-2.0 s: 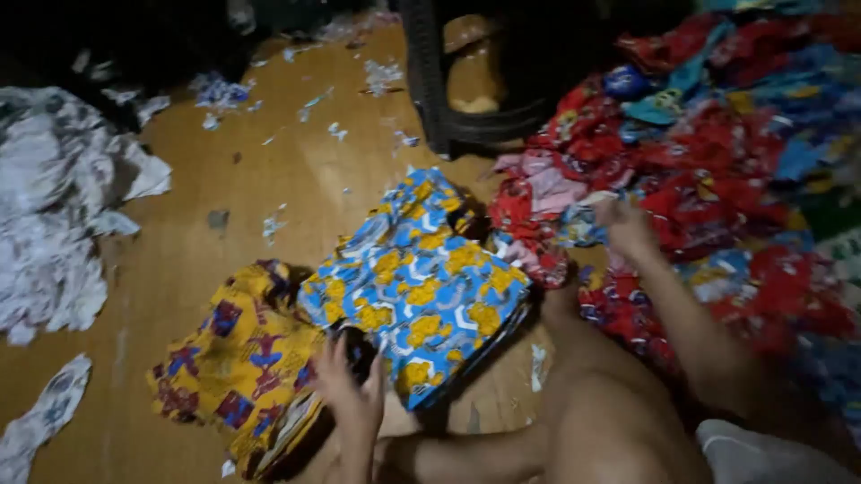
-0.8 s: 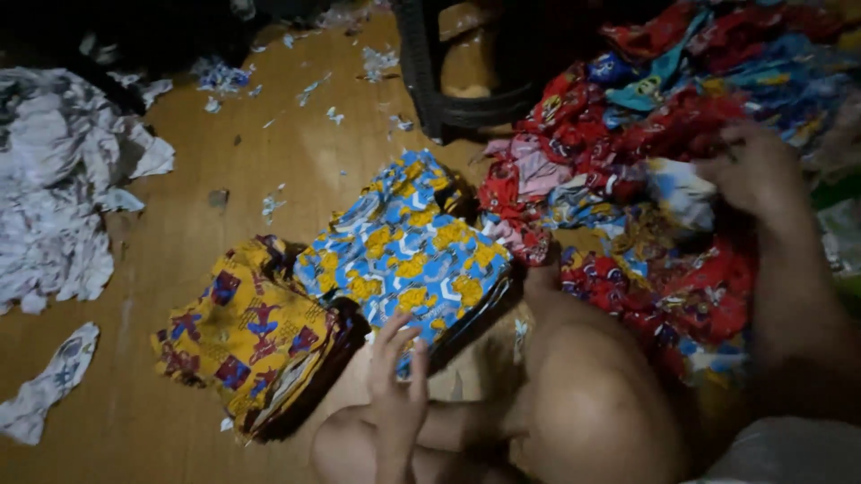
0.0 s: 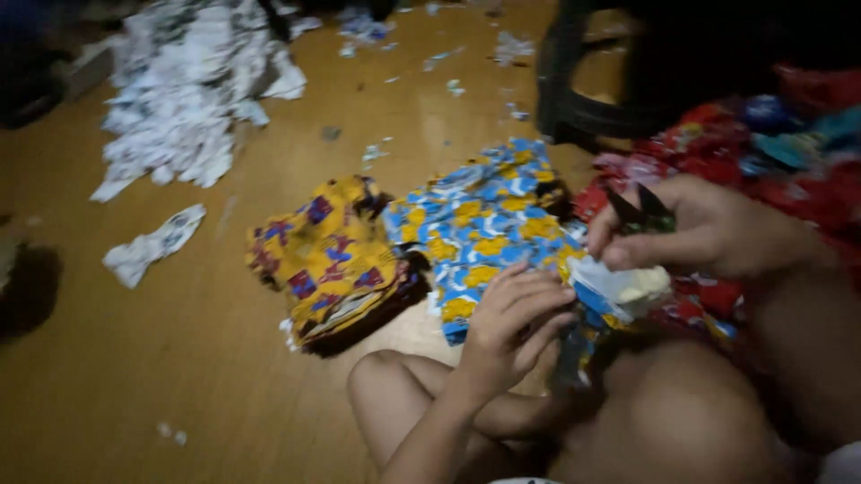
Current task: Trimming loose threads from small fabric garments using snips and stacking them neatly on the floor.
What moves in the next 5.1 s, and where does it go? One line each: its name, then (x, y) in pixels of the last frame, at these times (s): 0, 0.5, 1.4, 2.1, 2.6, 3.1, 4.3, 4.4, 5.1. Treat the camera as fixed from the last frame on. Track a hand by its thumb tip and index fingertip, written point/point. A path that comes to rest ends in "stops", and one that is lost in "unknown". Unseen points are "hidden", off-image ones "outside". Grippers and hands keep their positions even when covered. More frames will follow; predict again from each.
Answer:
green-handled thread snips: (643, 215) (495, 209) (463, 260) (448, 243) (431, 282) (451, 267) (437, 278) (450, 240) (441, 267)
blue and yellow printed shirt: (603, 307) (452, 325) (441, 310) (415, 332) (409, 319) (412, 318) (410, 326) (413, 330) (431, 328)
left hand: (572, 320)/(569, 295) (433, 292)/(428, 276) (411, 313)/(403, 296) (402, 298)/(388, 296) (418, 300)/(392, 296) (429, 298)/(411, 294) (404, 313)/(383, 315) (366, 320)/(361, 319) (399, 332)/(412, 335)
right hand: (622, 265)/(602, 258) (474, 240)/(466, 232) (449, 278)/(463, 295) (436, 262)/(435, 228) (434, 292)/(417, 274) (435, 300)/(417, 263) (416, 308)/(405, 301) (435, 275)/(431, 266) (423, 291)/(447, 303)

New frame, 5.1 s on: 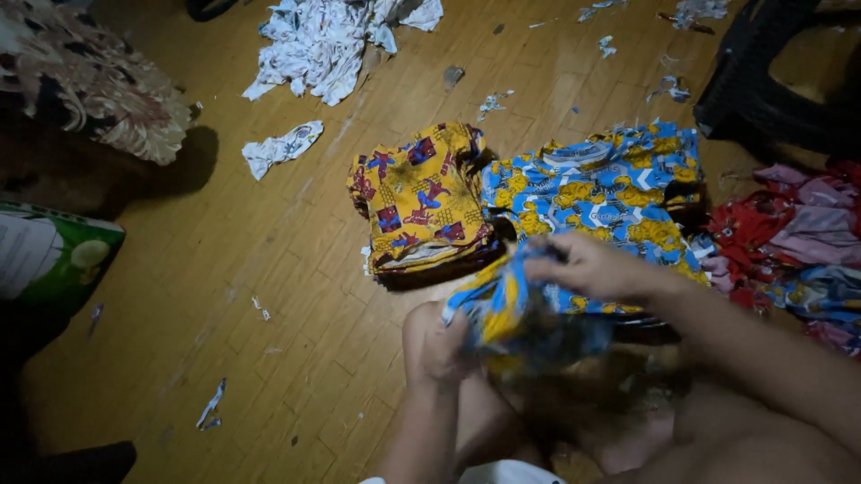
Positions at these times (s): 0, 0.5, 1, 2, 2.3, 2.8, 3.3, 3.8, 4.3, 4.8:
green-handled thread snips: (549, 250) (555, 237) (546, 262) (550, 252) (518, 263) (455, 273) (467, 289) (473, 283) (508, 197) hidden
blue and yellow printed shirt: (518, 309) (507, 306) (500, 290) (490, 289) (466, 303) (422, 336) (428, 331) (431, 328) (444, 330) (417, 353)
left hand: (482, 302)/(492, 308) (491, 269)/(472, 251) (494, 266)/(466, 249) (501, 276)/(469, 258) (469, 288)/(449, 272) (407, 309)/(396, 298) (411, 307)/(406, 302) (422, 310)/(418, 302) (394, 376)/(394, 357) (436, 414)/(408, 417)
right hand: (522, 270)/(544, 290) (542, 243)/(533, 220) (531, 279)/(518, 245) (533, 267)/(524, 250) (492, 292)/(483, 242) (462, 288)/(445, 262) (460, 303)/(457, 285) (461, 298)/(457, 283) (489, 221)/(492, 221) (473, 381)/(472, 346)

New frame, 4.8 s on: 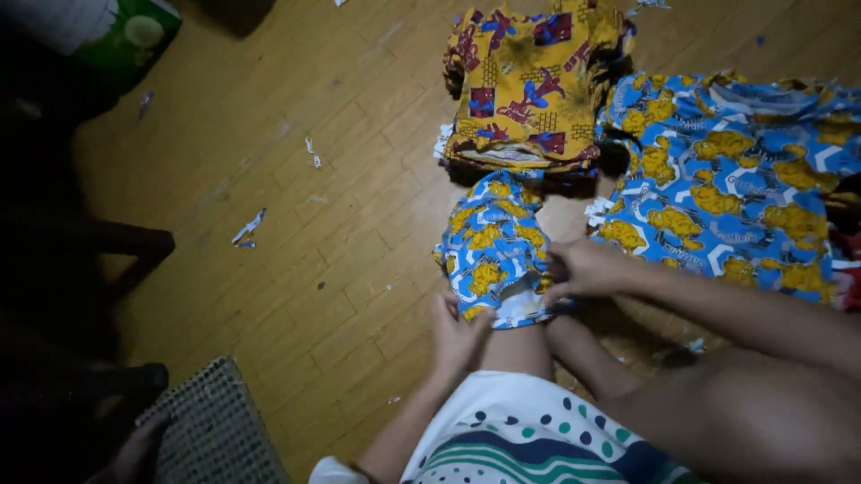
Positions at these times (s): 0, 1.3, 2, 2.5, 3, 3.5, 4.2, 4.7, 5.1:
green-handled thread snips: hidden hidden hidden hidden hidden hidden outside outside (785, 245)
blue and yellow printed shirt: (495, 253) outside outside outside (844, 234) (823, 172) stops
blue and yellow printed shirt: outside outside outside outside outside outside hidden outside (853, 245)
left hand: (494, 316)/(464, 306) (717, 37)/(774, 15) (680, 243)/(685, 216) (744, 159)/(759, 151) (740, 183)/(758, 141) (608, 207)/(607, 190) outside (736, 271)/(737, 246) (664, 211)/(662, 197)
right hand: (546, 303)/(556, 269) outside outside outside outside outside outside (802, 257)/(799, 250) (741, 264)/(732, 255)

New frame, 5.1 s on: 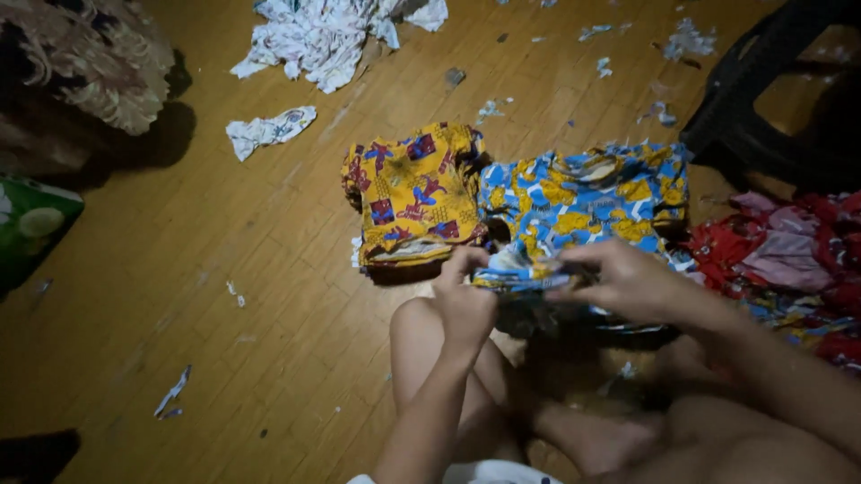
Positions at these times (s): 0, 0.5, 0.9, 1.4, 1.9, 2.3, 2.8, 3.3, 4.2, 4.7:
green-handled thread snips: (576, 272) (561, 243) (568, 229) (551, 265) (563, 263) (590, 237) (570, 272) (595, 253) (576, 236) (573, 229)
blue and yellow printed shirt: (525, 285) (524, 317) (514, 302) (504, 298) (518, 315) (503, 324) (547, 306) (531, 279) (517, 284) (524, 289)
left hand: (502, 271)/(492, 262) (498, 276)/(505, 264) (497, 263)/(490, 259) (515, 279)/(502, 277) (532, 296)/(521, 305) (459, 332)/(471, 321) (539, 299)/(532, 289) (486, 285)/(499, 259) (494, 250)/(505, 247) (503, 237)/(497, 240)
right hand: (557, 295)/(551, 290) (542, 251)/(551, 272) (562, 249)/(558, 211) (537, 285)/(528, 254) (543, 280)/(540, 262) (578, 269)/(559, 230) (551, 297)/(538, 282) (561, 266)/(563, 286) (563, 255)/(557, 220) (561, 246)/(561, 214)

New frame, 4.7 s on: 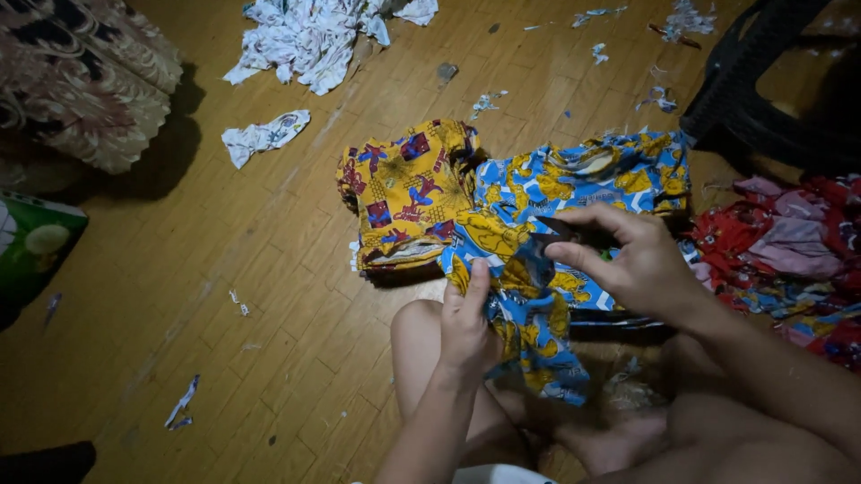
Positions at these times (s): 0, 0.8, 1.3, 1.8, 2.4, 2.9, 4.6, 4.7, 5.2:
green-handled thread snips: (568, 233) (568, 234) (567, 238) (572, 248) (569, 238) (551, 202) hidden hidden hidden
blue and yellow printed shirt: (518, 296) (522, 298) (519, 295) (517, 294) (517, 293) (456, 336) (601, 153) (630, 215) (646, 107)
left hand: (495, 244)/(491, 245) (502, 262)/(513, 248) (497, 267)/(506, 243) (485, 264)/(495, 250) (487, 269)/(511, 262) (403, 366)/(405, 342) (430, 144)/(452, 116) (456, 132)/(480, 95) (514, 165)/(503, 120)
right hand: (556, 250)/(555, 217) (558, 253)/(555, 221) (558, 255)/(558, 225) (557, 264)/(552, 238) (554, 255)/(552, 234) (523, 225)/(534, 228) unknown

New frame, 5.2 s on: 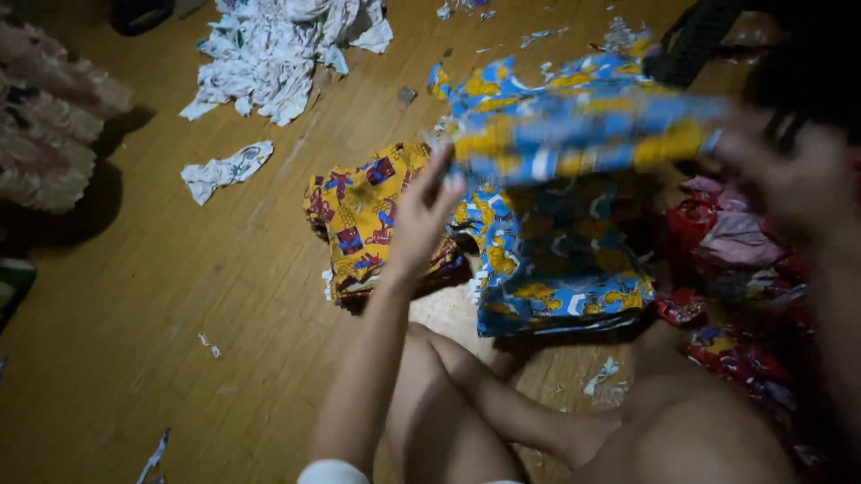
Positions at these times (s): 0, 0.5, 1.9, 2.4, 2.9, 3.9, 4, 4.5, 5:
green-handled thread snips: hidden hidden hidden hidden hidden (554, 268) (534, 283) (533, 269) (513, 300)
blue and yellow printed shirt: (579, 121) (547, 217) stops
blue and yellow printed shirt: hidden hidden outside outside (709, 322) (512, 330) (506, 335) (516, 321) (490, 358)
left hand: (464, 184)/(450, 142) (457, 267)/(457, 259) (399, 270)/(395, 260) (473, 244)/(473, 233) (556, 275)/(590, 281) (482, 314)/(482, 307) (482, 313)/(481, 299) (482, 343)/(476, 315) (496, 348)/(486, 333)
right hand: (721, 145)/(723, 126) (659, 257)/(659, 258) outside outside unknown

